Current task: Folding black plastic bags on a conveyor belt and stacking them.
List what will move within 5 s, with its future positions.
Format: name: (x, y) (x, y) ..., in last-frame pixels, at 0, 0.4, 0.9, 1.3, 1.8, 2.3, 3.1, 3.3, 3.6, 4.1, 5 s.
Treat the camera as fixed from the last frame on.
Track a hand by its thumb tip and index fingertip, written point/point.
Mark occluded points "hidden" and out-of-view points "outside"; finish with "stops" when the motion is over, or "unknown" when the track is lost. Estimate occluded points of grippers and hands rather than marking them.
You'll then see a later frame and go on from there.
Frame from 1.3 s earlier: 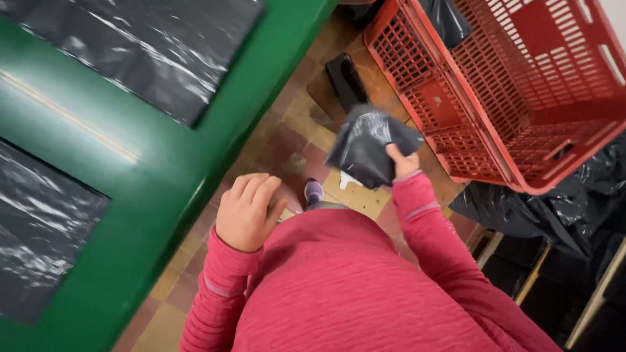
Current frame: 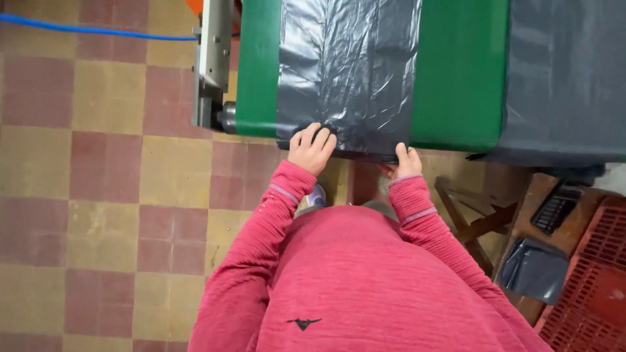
glossy black plastic bag: (349, 68) (339, 56) (388, 4) outside outside (373, 36) (410, 77) (417, 74) (416, 61) stops
matte black plastic bag: (565, 78) (565, 78) (565, 78) (565, 78) (565, 78) (565, 78) (565, 78) (565, 78) (565, 78) (620, 64) (552, 22)
left hand: (328, 143)/(332, 135) (330, 162)/(330, 151) (304, 96)/(308, 83) outside outside (289, 41)/(282, 33) (371, 51)/(370, 66) (386, 62)/(371, 63) (470, 126)/(491, 109) (530, 133)/(557, 129) outside
right hand: (401, 143)/(396, 145) (391, 143)/(412, 126) (499, 97)/(455, 111) outside outside (402, 87)/(399, 76) (390, 120)/(385, 119) (424, 103)/(409, 100) (481, 169)/(457, 165) (592, 166)/(570, 151) outside

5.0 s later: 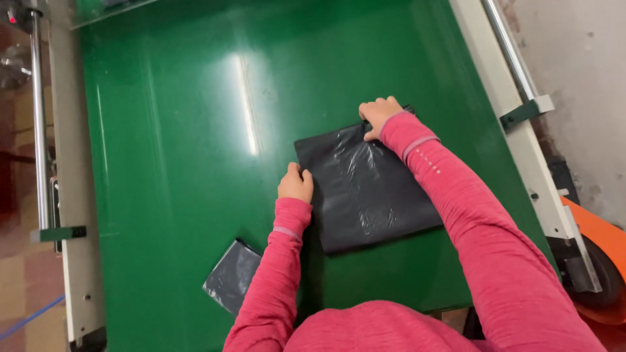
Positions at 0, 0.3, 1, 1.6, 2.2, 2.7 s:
glossy black plastic bag: (233, 277) (233, 277) (233, 277) (233, 277) (240, 259) (257, 253)
matte black plastic bag: (367, 186) (369, 190) (386, 206) (413, 215) (288, 253) (306, 255)
left hand: (306, 170)/(299, 168) (309, 176)/(332, 174) (351, 257)/(347, 256) (396, 203)/(378, 198) (225, 280)/(217, 272) (251, 266)/(238, 255)
right hand: (366, 139)/(364, 119) (369, 150)/(367, 141) (375, 264)/(366, 242) (424, 237)/(422, 224) (281, 289)/(282, 267) (277, 286)/(295, 265)

